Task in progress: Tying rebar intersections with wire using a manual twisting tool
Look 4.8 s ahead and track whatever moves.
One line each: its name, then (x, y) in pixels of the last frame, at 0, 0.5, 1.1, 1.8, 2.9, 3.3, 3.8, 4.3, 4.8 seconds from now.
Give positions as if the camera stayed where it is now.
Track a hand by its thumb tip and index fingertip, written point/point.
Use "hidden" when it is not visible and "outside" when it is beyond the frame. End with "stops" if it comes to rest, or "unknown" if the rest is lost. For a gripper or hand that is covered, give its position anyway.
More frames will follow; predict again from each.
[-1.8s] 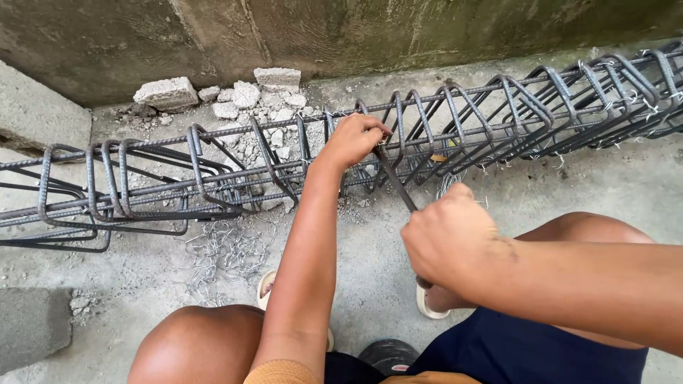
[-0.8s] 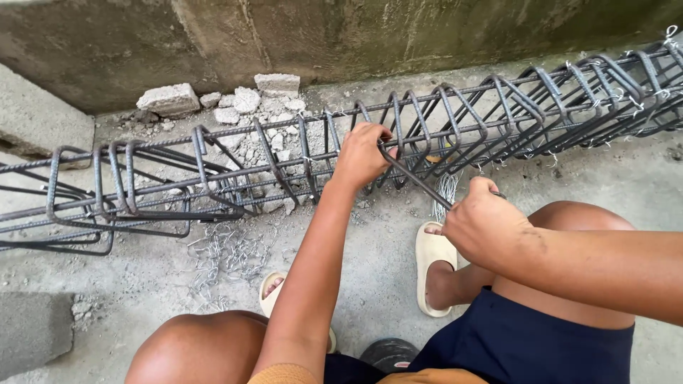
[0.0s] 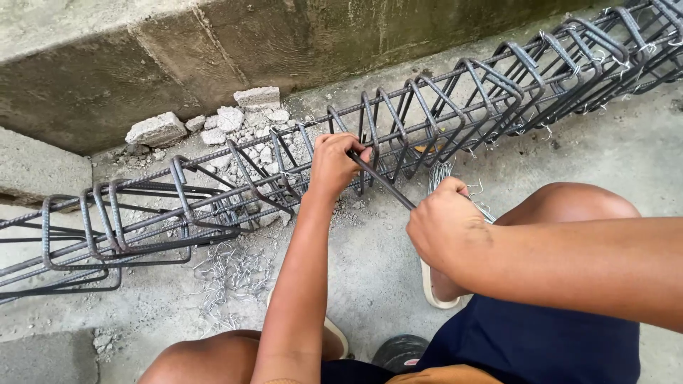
T-handled metal wire twisting hook: (406, 202) (390, 187) (382, 205) (380, 211) (444, 109) (446, 126) (430, 173) (410, 181) (384, 187)
left hand: (373, 151)/(361, 151) (369, 149)/(360, 150) (365, 155)/(365, 144) (365, 153)/(366, 129) (372, 163)/(374, 191) (356, 166)/(375, 161) (374, 167)/(375, 167) (379, 170)/(385, 164) (386, 174)/(391, 174)
right hand: (431, 226)/(441, 228) (425, 257)/(405, 207) (418, 272)/(400, 226) (390, 290)/(396, 231) (457, 86)/(481, 76) (476, 129)/(473, 115) (480, 186)/(448, 178) (457, 187)/(417, 178) (421, 198)/(398, 178)

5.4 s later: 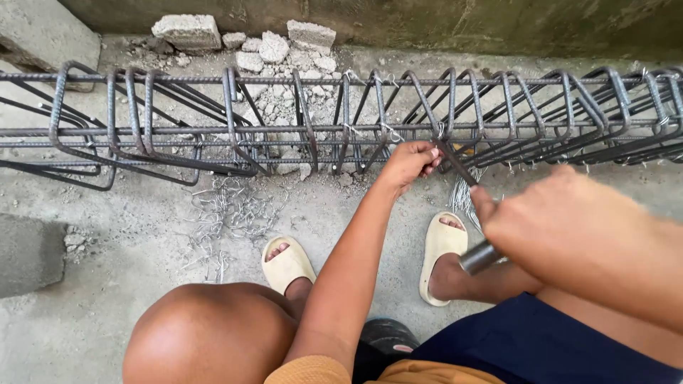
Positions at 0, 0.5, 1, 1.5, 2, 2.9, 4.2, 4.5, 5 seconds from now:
T-handled metal wire twisting hook: (470, 181) (474, 141) (569, 101) (569, 122) (558, 142) (548, 138) (541, 115) (479, 79) (432, 71)
short piece of silver tie wire: (439, 135) (431, 141) (431, 133) (430, 119) (426, 109) (428, 105) (424, 123) (423, 118) (424, 112)
left hand: (436, 153)/(440, 157) (431, 152)/(438, 150) (423, 149)/(429, 156) (430, 126)/(437, 129) (431, 109)/(426, 97) (436, 95)/(408, 109) (421, 118)/(418, 121) (422, 119)/(425, 112) (420, 111)/(419, 105)
right hand: (466, 279)/(510, 203) (542, 153)/(511, 156) (613, 134)/(592, 103) (602, 159)/(596, 126) (604, 196)/(582, 144) (577, 181)/(564, 141) (574, 161)/(555, 133) (499, 118)/(484, 99) (447, 110)/(439, 89)

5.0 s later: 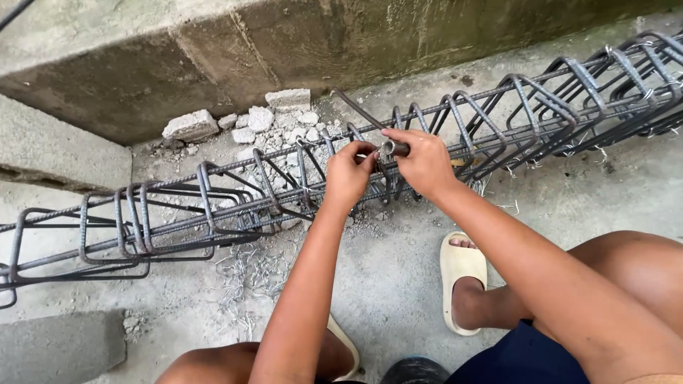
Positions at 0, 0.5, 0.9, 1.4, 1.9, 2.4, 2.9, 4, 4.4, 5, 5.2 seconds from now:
T-handled metal wire twisting hook: (372, 122) (361, 131) (364, 130) (370, 128) (376, 124) (378, 130) (385, 129) (463, 105) (443, 119) (375, 142) (369, 152)
short piece of silver tie wire: (379, 158) (376, 161) (377, 162) (383, 158) (387, 150) (373, 167) hidden (366, 167) (367, 170) (370, 174) (374, 177)
left hand: (375, 157)/(374, 152) (378, 158)/(375, 151) (380, 161)/(374, 157) (379, 171)/(379, 167) (376, 174)/(372, 170) (368, 173)/(368, 167) (376, 157)/(361, 147) (357, 145)/(350, 152) (357, 133)/(350, 149) (387, 196)/(372, 189) (379, 188)/(379, 192)
right hand: (399, 152)/(383, 137) (387, 154)/(376, 143) (385, 154)/(380, 143) (389, 150)/(382, 133) (393, 150)/(386, 142) (394, 159)/(386, 151) (406, 153)/(396, 145) (513, 129)/(485, 112) (495, 140)/(470, 118) (396, 152)/(397, 141) (391, 161)/(391, 149)

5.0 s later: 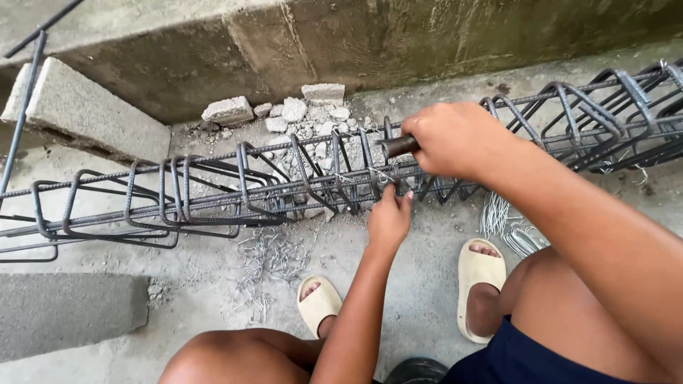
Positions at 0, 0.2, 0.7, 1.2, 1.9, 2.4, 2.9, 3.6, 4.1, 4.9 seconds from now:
T-handled metal wire twisting hook: (403, 141) (396, 151) (398, 147) (405, 147) (431, 135) (474, 172) (465, 190) (470, 203) (463, 209) (366, 183)
short piece of silver tie wire: (393, 174) (396, 178) (405, 169) (405, 168) (411, 161) (404, 160) (404, 152) (409, 159) (415, 164) hidden
left hand: (408, 197)/(393, 189) (400, 189)/(399, 193) (410, 190)/(404, 194) (410, 189)/(404, 194) (409, 214)/(402, 224) (389, 177)/(382, 164) (398, 165)/(389, 151) (417, 133)/(407, 144) (419, 146)/(420, 161) (429, 147)/(419, 149)
right hand: (423, 152)/(425, 141) (417, 161)/(418, 149) (420, 155)/(423, 148) (427, 155)/(427, 146) (476, 139)/(468, 129) (530, 215)/(502, 186) (522, 228)/(487, 198) (535, 239)/(492, 206) (517, 250)/(483, 213) (387, 215)/(366, 188)

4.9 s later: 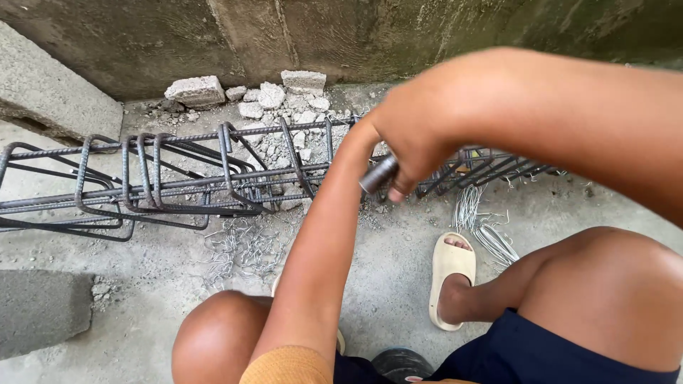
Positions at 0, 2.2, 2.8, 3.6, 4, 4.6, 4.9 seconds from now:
T-handled metal wire twisting hook: (382, 171) (456, 71) (510, 148) (514, 176) (512, 175) (470, 220) (468, 220)
left hand: (426, 139)/(414, 141) (406, 175)/(392, 118) (409, 176)/(391, 113) (408, 172)/(391, 112) (408, 173)/(392, 113) (410, 173)/(394, 112) (409, 170)/(404, 110)
right hand: (406, 206)/(379, 177) (478, 19)/(493, 30) (549, 141)/(563, 155) (583, 200)/(572, 168) (553, 203)/(573, 155) (498, 267)/(495, 272) (501, 268)/(491, 290)

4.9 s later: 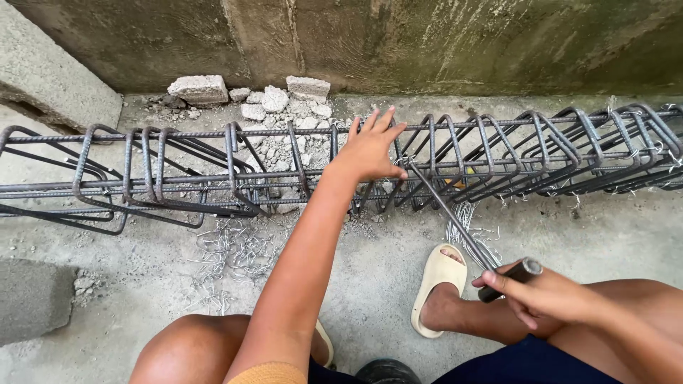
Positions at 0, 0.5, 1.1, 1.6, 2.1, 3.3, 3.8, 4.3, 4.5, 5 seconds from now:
T-handled metal wire twisting hook: (461, 229) (457, 182) (408, 162) (368, 97) (463, 82) (469, 209) (392, 235) (347, 163) (353, 137) (339, 137)
short piece of silver tie wire: (406, 162) hidden hidden hidden (420, 162) (415, 167) (406, 162) (404, 153) (411, 150) (402, 161)
left hand: (407, 179)/(405, 123) (461, 175)/(443, 181) (437, 150)/(437, 142) (398, 97)/(380, 84) (408, 149)/(414, 128) (411, 184)/(408, 144) (360, 138)/(377, 123) (311, 179)/(335, 150) (320, 136)/(312, 142) (341, 123)/(367, 147)
right hand: (491, 275)/(480, 297) (465, 154)/(453, 191) (412, 159)/(385, 141) (320, 66)/(330, 39) (465, 13)/(486, 18) (490, 237)/(509, 256) (368, 284)/(373, 294) (304, 165)/(304, 157) (300, 118)/(298, 106) (269, 155)/(250, 169)

